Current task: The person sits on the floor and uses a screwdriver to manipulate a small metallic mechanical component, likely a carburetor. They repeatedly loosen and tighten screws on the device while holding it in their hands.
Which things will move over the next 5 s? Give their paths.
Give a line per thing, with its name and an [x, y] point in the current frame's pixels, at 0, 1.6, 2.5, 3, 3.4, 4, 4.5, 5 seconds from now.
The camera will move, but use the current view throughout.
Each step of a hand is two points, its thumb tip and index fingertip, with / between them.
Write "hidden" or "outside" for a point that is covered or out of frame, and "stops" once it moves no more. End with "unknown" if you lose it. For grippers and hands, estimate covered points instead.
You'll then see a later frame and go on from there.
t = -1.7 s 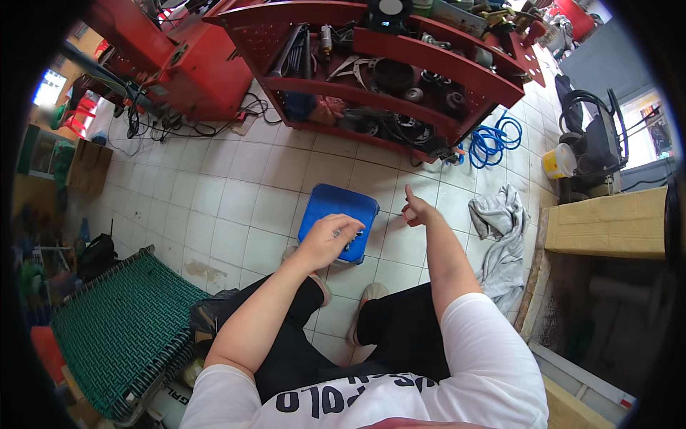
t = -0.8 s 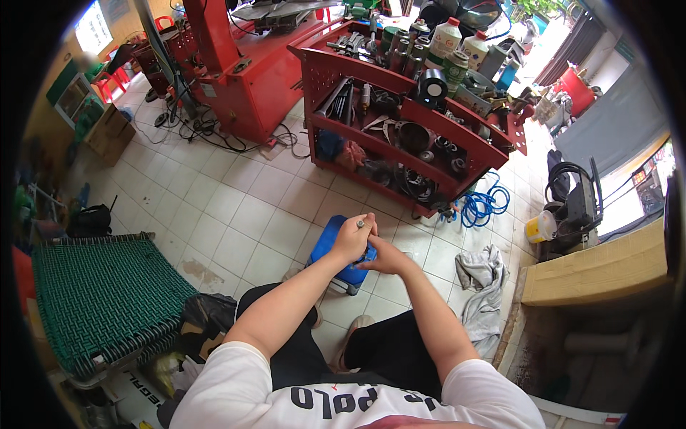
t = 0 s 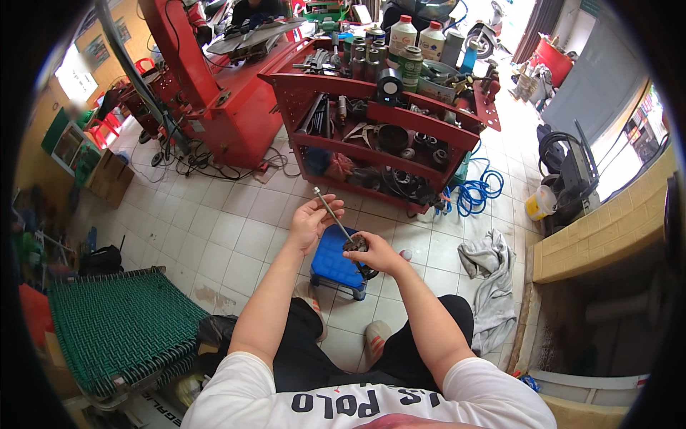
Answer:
long steel threaded rod: [333, 216] [333, 213] [336, 218] [336, 217] [337, 215] [328, 218] [321, 224] [320, 226]
cylindrical metal puller frame with side bolts: [360, 253] [359, 260] [361, 268] [361, 267] [363, 265] [358, 266] [353, 270] [353, 269]
left hand: [326, 207]/[333, 196] [321, 203]/[346, 205] [344, 221]/[344, 213] [344, 221]/[344, 214] [339, 219]/[344, 212] [340, 221]/[329, 218] [340, 220]/[325, 228] [327, 224]/[323, 233]
right hand: [346, 255]/[352, 243] [343, 254]/[347, 250] [343, 259]/[346, 256] [344, 259]/[348, 255] [345, 258]/[349, 253] [340, 262]/[348, 260] [334, 268]/[345, 263] [335, 270]/[345, 263]

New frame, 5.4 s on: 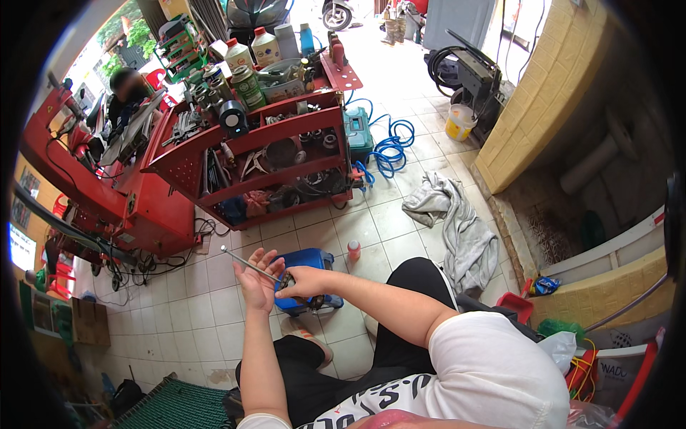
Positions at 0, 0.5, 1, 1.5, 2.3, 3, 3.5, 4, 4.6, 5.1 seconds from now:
left hand: [234, 261]/[262, 254] [248, 259]/[254, 254] [250, 260]/[252, 260] [252, 260]/[252, 255] [254, 258]/[260, 250] [258, 258]/[257, 253] [255, 257]/[259, 252] [258, 258]/[259, 253] [261, 258]/[263, 256] [265, 260]/[263, 267]

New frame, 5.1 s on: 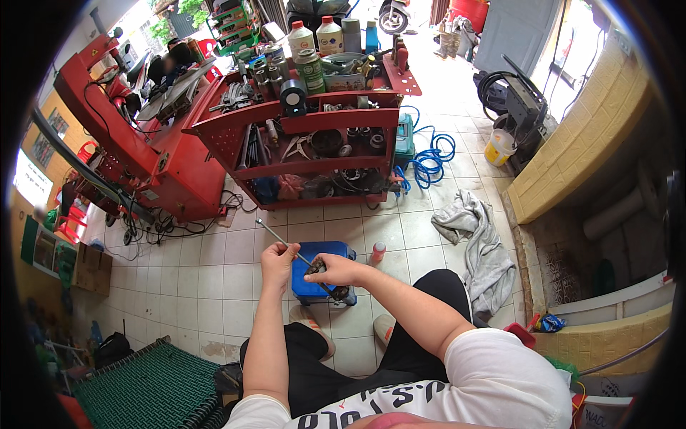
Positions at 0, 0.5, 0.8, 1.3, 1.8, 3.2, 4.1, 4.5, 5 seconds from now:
long steel threaded rod: [285, 243] [281, 248] [285, 241] [284, 238] [274, 240] [303, 263] hidden hidden hidden
cylindrical metal puller frame with side bolts: [326, 276] [324, 279] [326, 274] [326, 273] [327, 250] [338, 235] [334, 243] [337, 244] [340, 242]
left hand: [298, 243]/[293, 249] [295, 239]/[294, 244] [284, 240]/[298, 227] [288, 238]/[289, 231] [282, 241]/[284, 235] [307, 275]/[298, 272] [312, 242]/[316, 235] [315, 243]/[318, 236] [318, 245]/[325, 242]
right hand: [306, 280]/[316, 272] [305, 286]/[313, 277] [305, 278]/[314, 271] [306, 276]/[315, 268] [320, 232]/[321, 230] [351, 206]/[343, 216] [340, 218]/[336, 223] stops

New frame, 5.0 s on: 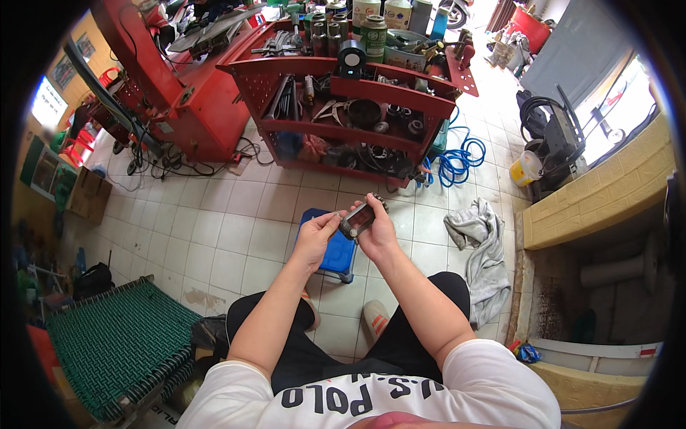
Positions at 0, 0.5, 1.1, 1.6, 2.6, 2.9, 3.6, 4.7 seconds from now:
cylindrical metal puller frame with side bolts: [360, 219] [360, 218] [361, 214] [346, 210] [318, 199] [321, 202] [333, 225] [333, 225]
left hand: [337, 217]/[345, 215] [339, 219]/[343, 218] [342, 218]/[352, 216] [326, 214]/[340, 207] [296, 208]/[304, 198] [301, 208]/[305, 198] [337, 231]/[330, 209] [341, 234]/[334, 212]
right hand: [372, 195]/[367, 200] [367, 196]/[369, 196] [378, 193]/[374, 195] [372, 190]/[361, 186] [381, 184]/[376, 184] [379, 184]/[374, 177] [345, 210]/[351, 225] [346, 212]/[349, 223]

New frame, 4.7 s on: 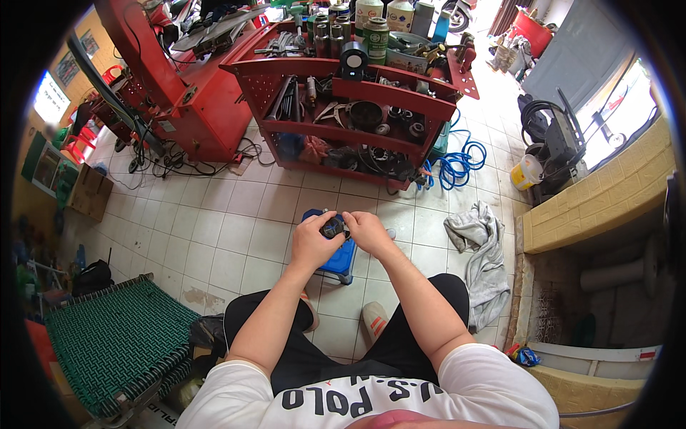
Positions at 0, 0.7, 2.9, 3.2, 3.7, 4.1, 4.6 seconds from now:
cylindrical metal puller frame with side bolts: [333, 226] [337, 218] [332, 238] stops
left hand: [340, 235]/[334, 213] [350, 235]/[326, 196] [315, 211]/[346, 231] [311, 210]/[339, 230] [310, 210]/[345, 229] [315, 214]/[345, 232] [320, 220]/[344, 236]
right hand: [346, 214]/[349, 225] [352, 205]/[355, 217] [355, 204]/[358, 218] [347, 211]/[353, 214] [354, 203]/[356, 226] [351, 206]/[353, 226] [353, 212]/[350, 227]

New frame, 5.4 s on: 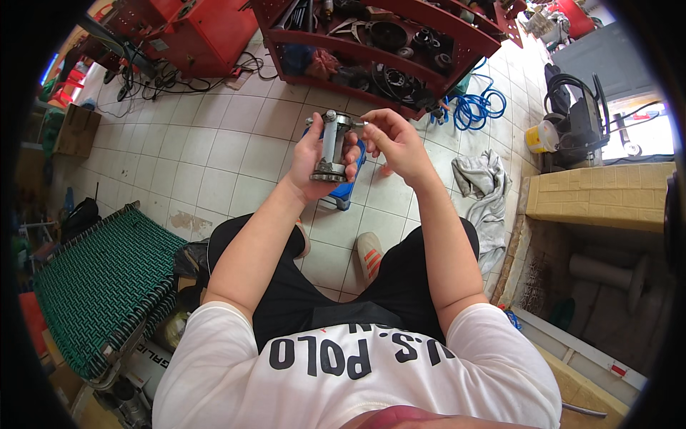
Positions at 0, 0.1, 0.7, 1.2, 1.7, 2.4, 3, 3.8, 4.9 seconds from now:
left hand: [313, 112]/[355, 138] [313, 112]/[354, 138] [327, 117]/[359, 148] [320, 114]/[354, 139] [322, 114]/[356, 141] [323, 114]/[356, 141] [320, 114]/[352, 140] [323, 115]/[352, 142] [327, 118]/[353, 144]
right hand: [368, 124]/[366, 129] [371, 120]/[366, 133] [370, 118]/[370, 147] [367, 121]/[365, 130] [364, 126]/[364, 136] [364, 124]/[363, 136] [364, 129]/[362, 130] [363, 131]/[362, 131] [366, 125]/[363, 144]

